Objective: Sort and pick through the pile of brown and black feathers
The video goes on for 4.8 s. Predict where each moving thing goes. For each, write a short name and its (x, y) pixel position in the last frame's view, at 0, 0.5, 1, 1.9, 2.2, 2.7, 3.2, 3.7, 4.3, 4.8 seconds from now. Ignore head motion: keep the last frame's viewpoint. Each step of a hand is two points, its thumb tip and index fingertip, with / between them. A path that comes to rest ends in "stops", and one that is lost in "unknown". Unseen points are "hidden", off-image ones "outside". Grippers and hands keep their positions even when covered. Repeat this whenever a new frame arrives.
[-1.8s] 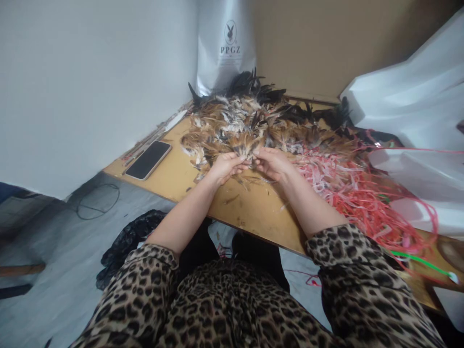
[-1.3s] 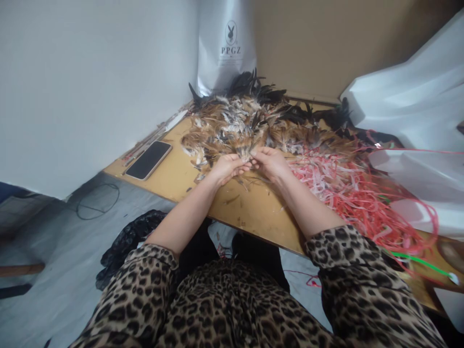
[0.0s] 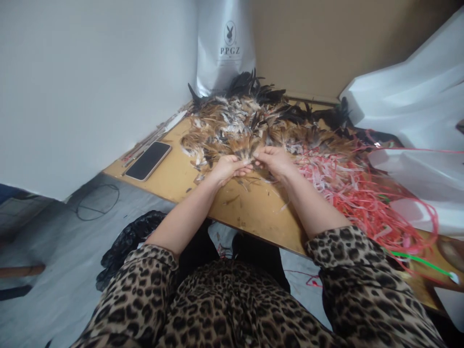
bunch of brown feathers: (245, 153) (244, 152) (247, 150) (252, 150) (253, 151) (252, 146) (248, 147) stops
left hand: (250, 162)/(249, 164) (253, 163)/(250, 166) (254, 165)/(252, 170) (251, 167)/(252, 169) (253, 165)/(252, 169) (254, 159)/(253, 164) (252, 157)/(255, 157) (246, 153)/(248, 154) stops
right hand: (253, 154)/(256, 157) (248, 159)/(255, 163) (249, 159)/(253, 162) (248, 162)/(250, 163) (249, 160)/(249, 162) (253, 156)/(253, 157) (251, 161)/(252, 157) (274, 162)/(272, 165) (278, 181)/(276, 182) (287, 155)/(286, 159)

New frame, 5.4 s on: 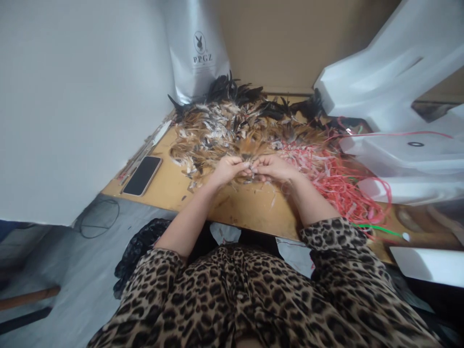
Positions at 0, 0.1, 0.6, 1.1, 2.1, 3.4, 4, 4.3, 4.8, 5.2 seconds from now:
bunch of brown feathers: (244, 159) (244, 160) (238, 158) (246, 161) (243, 171) (241, 175) (239, 173) (245, 177) (243, 165) (245, 166)
left hand: (251, 164)/(248, 169) (250, 163)/(248, 167) (234, 156)/(233, 159) (246, 169)/(248, 170) (246, 179)/(243, 182) (243, 185)/(243, 188) (242, 175)/(242, 179) (246, 183)/(244, 187) (245, 169)/(245, 172) (248, 176)/(248, 176)
right hand: (253, 170)/(254, 170) (253, 169)/(254, 168) (253, 166)/(254, 167) (254, 169)/(253, 169) (248, 172)/(247, 174) (246, 176)/(246, 179) (244, 174)/(244, 178) (246, 175)/(247, 176) (241, 165)/(247, 169) (245, 161)/(254, 167)

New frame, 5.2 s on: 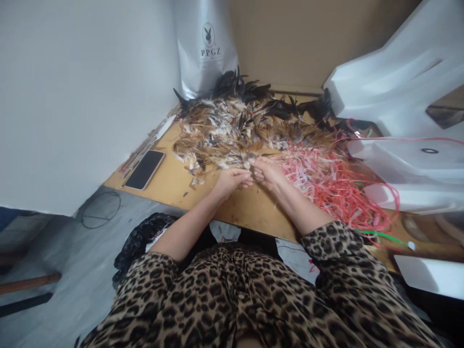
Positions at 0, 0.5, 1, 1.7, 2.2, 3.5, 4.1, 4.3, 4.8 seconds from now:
bunch of brown feathers: (249, 164) (247, 164) (245, 169) (242, 175) (242, 175) (239, 176) stops
left hand: (252, 175)/(251, 175) (247, 172)/(248, 171) (243, 174)/(245, 173) (244, 181)/(243, 178) (243, 180)/(241, 179) (242, 180)/(239, 179) (240, 180)/(237, 176) (241, 180)/(238, 176) (237, 176)/(237, 173)
right hand: (250, 160)/(259, 166) (246, 164)/(255, 169) (243, 172)/(251, 175) (245, 180)/(246, 184) (246, 177)/(242, 174) (242, 176)/(242, 178) (241, 178)/(243, 180) (243, 175)/(239, 174) (243, 175)/(238, 174)

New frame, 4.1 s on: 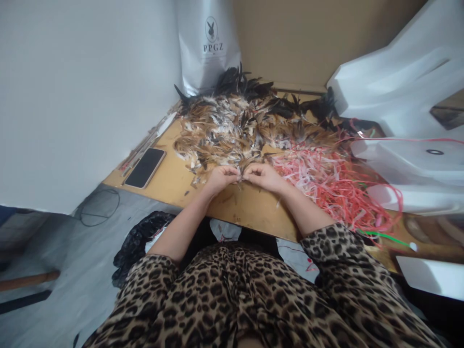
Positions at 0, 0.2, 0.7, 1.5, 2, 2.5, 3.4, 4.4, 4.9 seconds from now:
bunch of brown feathers: (241, 174) (241, 174) (240, 173) (239, 171) (242, 169) (241, 168) (248, 157) (251, 151) (251, 150)
left hand: (243, 179)/(239, 175) (244, 180)/(240, 176) (239, 176)/(240, 173) (238, 174)/(239, 174) (238, 175)/(236, 177) (241, 172)/(236, 171) (248, 165)/(239, 160) (251, 163)/(245, 159) (251, 163)/(245, 159)
right hand: (244, 177)/(245, 180) (245, 175)/(242, 173) (246, 175)/(240, 173) (244, 173)/(239, 173) (252, 167)/(248, 167) (248, 169)/(242, 168) (261, 158)/(259, 156) (254, 158)/(254, 159) (253, 158)/(255, 161)

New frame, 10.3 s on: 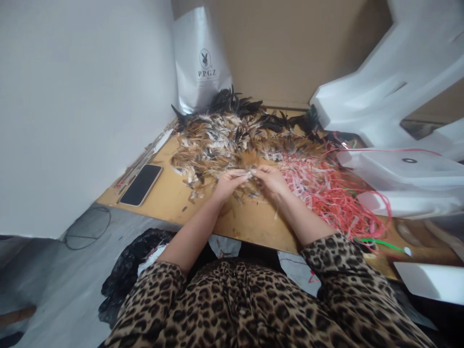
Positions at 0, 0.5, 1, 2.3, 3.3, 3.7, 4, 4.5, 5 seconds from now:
bunch of brown feathers: (251, 163) (273, 144) (268, 145) stops
left hand: (247, 178)/(246, 174) (244, 173)/(244, 172) (244, 173)/(244, 172) (226, 166)/(228, 165) (238, 171)/(239, 171) (234, 169)/(233, 169) (233, 169)/(232, 168) (236, 171)/(236, 171) (237, 171)/(236, 171)
right hand: (251, 170)/(256, 175) (274, 147)/(279, 150) (273, 152)/(274, 153) (247, 164)/(244, 163) (235, 166)/(233, 165) (245, 161)/(245, 164) (242, 168)/(244, 171) (241, 162)/(244, 165) (238, 165)/(240, 168)

